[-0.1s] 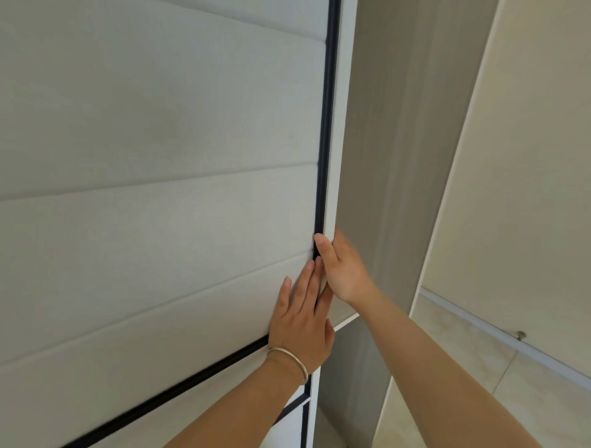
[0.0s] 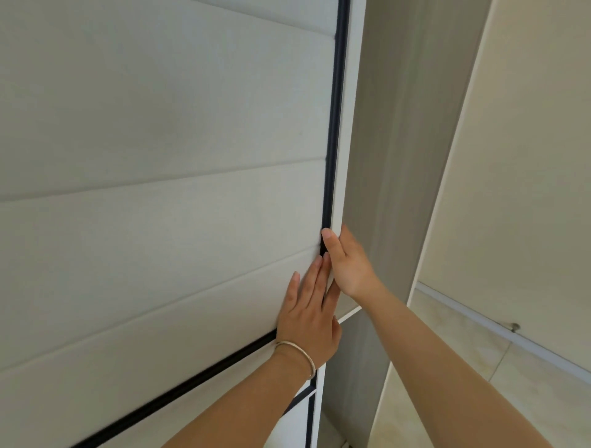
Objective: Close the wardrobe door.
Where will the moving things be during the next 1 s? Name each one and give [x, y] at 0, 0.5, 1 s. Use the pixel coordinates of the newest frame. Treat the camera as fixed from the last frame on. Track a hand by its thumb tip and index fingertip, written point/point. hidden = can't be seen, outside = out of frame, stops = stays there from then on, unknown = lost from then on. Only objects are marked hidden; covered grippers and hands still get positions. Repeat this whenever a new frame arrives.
white sliding wardrobe door: [175, 224] [264, 208] [307, 198]
left hand: [328, 322]/[329, 265] [383, 297]/[378, 253] [414, 268]/[413, 218]
right hand: [324, 227]/[317, 235] [383, 210]/[385, 231] [409, 201]/[438, 190]

